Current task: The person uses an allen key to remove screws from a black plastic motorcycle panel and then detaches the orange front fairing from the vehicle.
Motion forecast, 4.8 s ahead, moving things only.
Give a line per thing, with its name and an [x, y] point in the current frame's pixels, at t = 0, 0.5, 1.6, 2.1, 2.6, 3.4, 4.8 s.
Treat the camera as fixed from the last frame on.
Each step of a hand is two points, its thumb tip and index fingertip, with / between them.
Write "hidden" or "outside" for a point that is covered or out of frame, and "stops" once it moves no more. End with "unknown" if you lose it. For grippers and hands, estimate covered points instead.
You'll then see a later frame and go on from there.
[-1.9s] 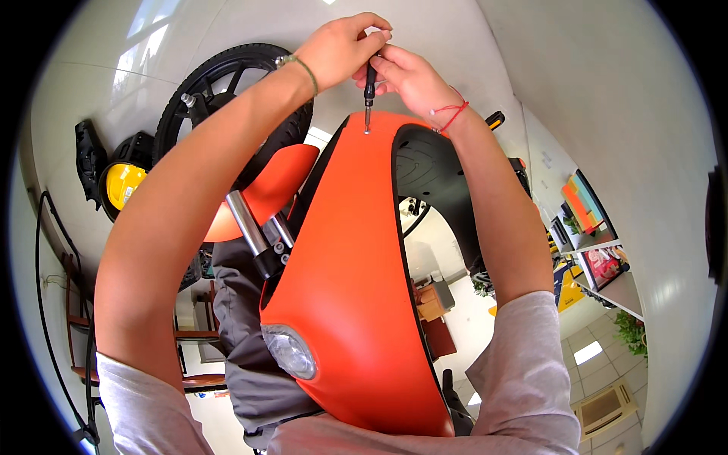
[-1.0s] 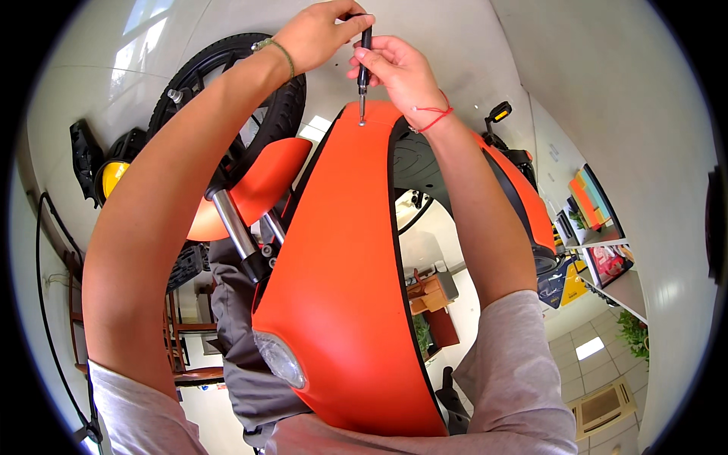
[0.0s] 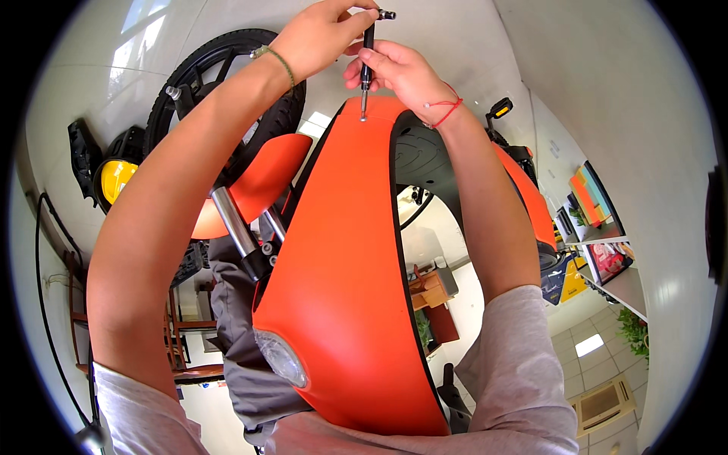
black L-shaped wrench with hex bit: [369, 50] [369, 49] [348, 54] [358, 51] [371, 51] [358, 56] [366, 56]
left hand: [378, 14]/[365, 16] [379, 16]/[373, 18] [365, 14]/[339, 23] outside/[372, 14] [378, 4]/[378, 16] [373, 37]/[388, 50] [366, 37]/[383, 48]
right hand: [366, 50]/[350, 63] [361, 57]/[359, 65] [341, 66]/[338, 75] [358, 70]/[353, 71] [362, 63]/[365, 65] [357, 71]/[352, 73] [363, 67]/[356, 69]

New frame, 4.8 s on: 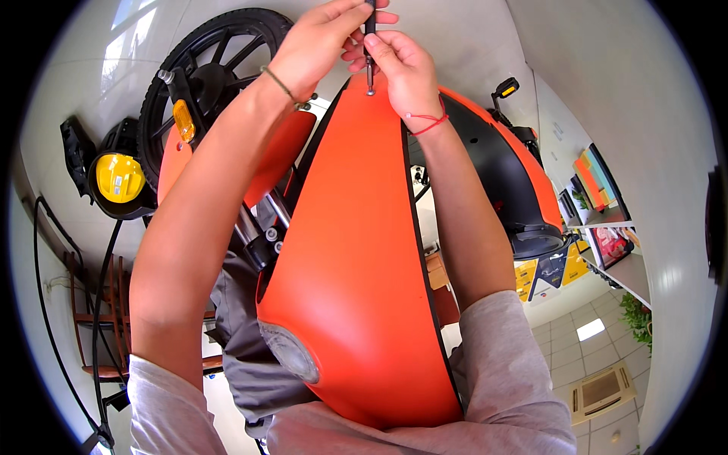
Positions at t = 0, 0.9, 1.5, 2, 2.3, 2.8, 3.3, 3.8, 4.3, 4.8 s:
black L-shaped wrench with hex bit: [370, 27] [363, 30] [363, 32] [361, 32] [368, 26] [400, 21] stops
left hand: [371, 7]/[389, 19] [374, 21]/[360, 23] [369, 13]/[359, 14] [367, 13]/[355, 15] [345, 49]/[355, 56] [371, 83]/[364, 81] [375, 85]/[367, 78] [379, 87]/[368, 77] [374, 89]/[356, 87] [374, 87]/[366, 82]
right hand: [367, 38]/[359, 42] [363, 41]/[358, 42] [367, 38]/[356, 39] [358, 41]/[347, 46] [366, 38]/[353, 43] [404, 26]/[384, 27] [401, 25]/[384, 29] [398, 25]/[381, 30] [399, 24]/[380, 29] [405, 25]/[384, 26]

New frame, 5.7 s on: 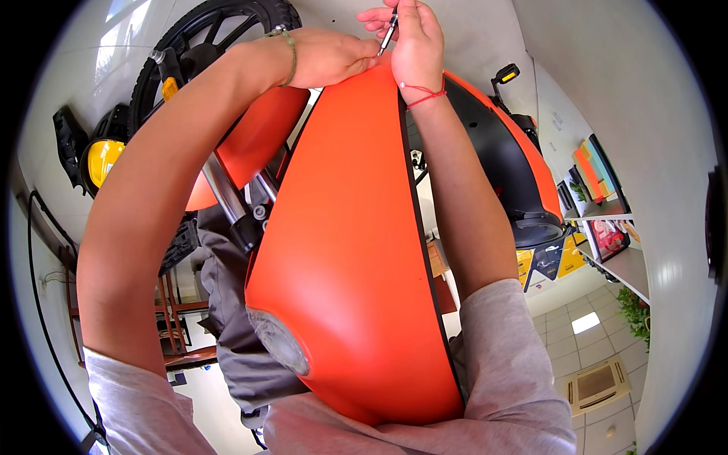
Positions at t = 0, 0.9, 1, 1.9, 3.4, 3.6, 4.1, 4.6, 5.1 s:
black L-shaped wrench with hex bit: [394, 20] [400, 24] [398, 25] [398, 25] [419, 3] outside [253, 107] [164, 224] [188, 184]
left hand: [370, 64]/[358, 63] [368, 65]/[366, 56] [368, 64]/[362, 55] [376, 61]/[359, 61] [124, 106]/[152, 99] [110, 195]/[142, 168] [174, 221]/[175, 213] [195, 181]/[197, 177] [195, 156]/[198, 153]
right hand: [408, 1]/[385, 4] [418, 2]/outside [418, 2]/outside [416, 2]/[403, 2] [419, 1]/[406, 3] outside/[421, 1] unknown

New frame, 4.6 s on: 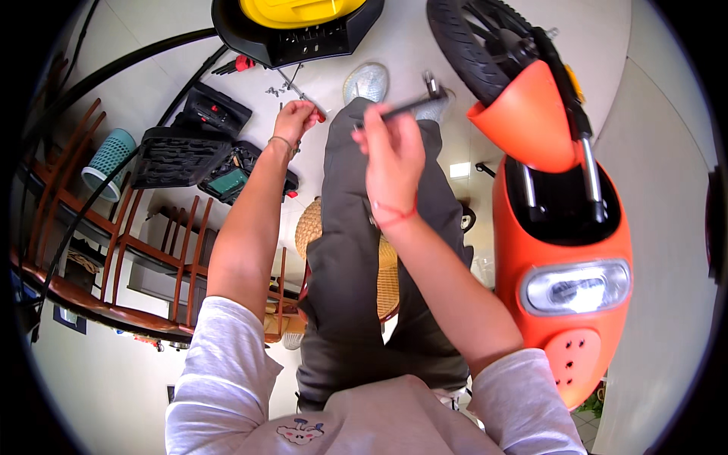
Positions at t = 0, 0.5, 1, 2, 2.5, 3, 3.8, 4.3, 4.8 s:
black L-shaped wrench with hex bit: [404, 108] [394, 100] [334, 61] [475, 350] [502, 363] [508, 379] [495, 301] [495, 302] hidden
orange front fairing with headlight: [574, 296] [574, 296] [574, 296] [574, 296] [599, 317] [601, 316] [607, 317] [625, 276] [638, 267]
left hand: [310, 105]/[311, 104] [301, 85]/[302, 85] [304, 107]/[305, 109] [445, 356]/[455, 360] [511, 398]/[538, 420] [513, 405]/[542, 414] [525, 416]/[550, 423] [525, 415]/[549, 424] [533, 412]/[553, 430]
right hand: [376, 111]/[376, 110] [377, 107]/[378, 106] [330, 80]/[335, 68] [477, 354]/[481, 346] [511, 373]/[520, 362] [510, 391]/[524, 380] [501, 309]/[485, 299] [502, 308]/[494, 306] [519, 295]/[521, 307]

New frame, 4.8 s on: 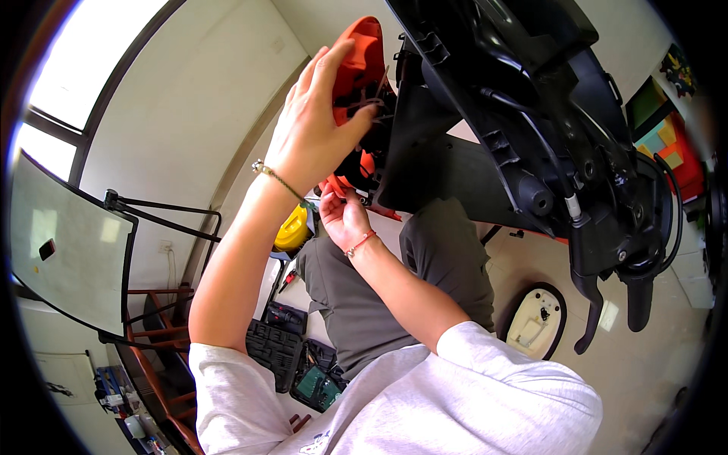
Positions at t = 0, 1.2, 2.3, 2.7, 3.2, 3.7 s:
black L-shaped wrench with hex bit: hidden [282, 193] [410, 273] [429, 307] [397, 325] [466, 310]
orange front fairing with headlight: [353, 97] [257, 129] [299, 329] [318, 325] [310, 337] [340, 321]
left hand: [354, 107]/[348, 44] [211, 157]/[208, 135] [255, 404]/[249, 388] [267, 395]/[264, 378] [257, 395]/[258, 382] [266, 384]/[263, 366]
right hand: [344, 182]/[331, 177] [261, 185]/[253, 184] [424, 258]/[402, 268] [456, 284]/[421, 299] [412, 309]/[391, 328] [485, 297]/[451, 301]

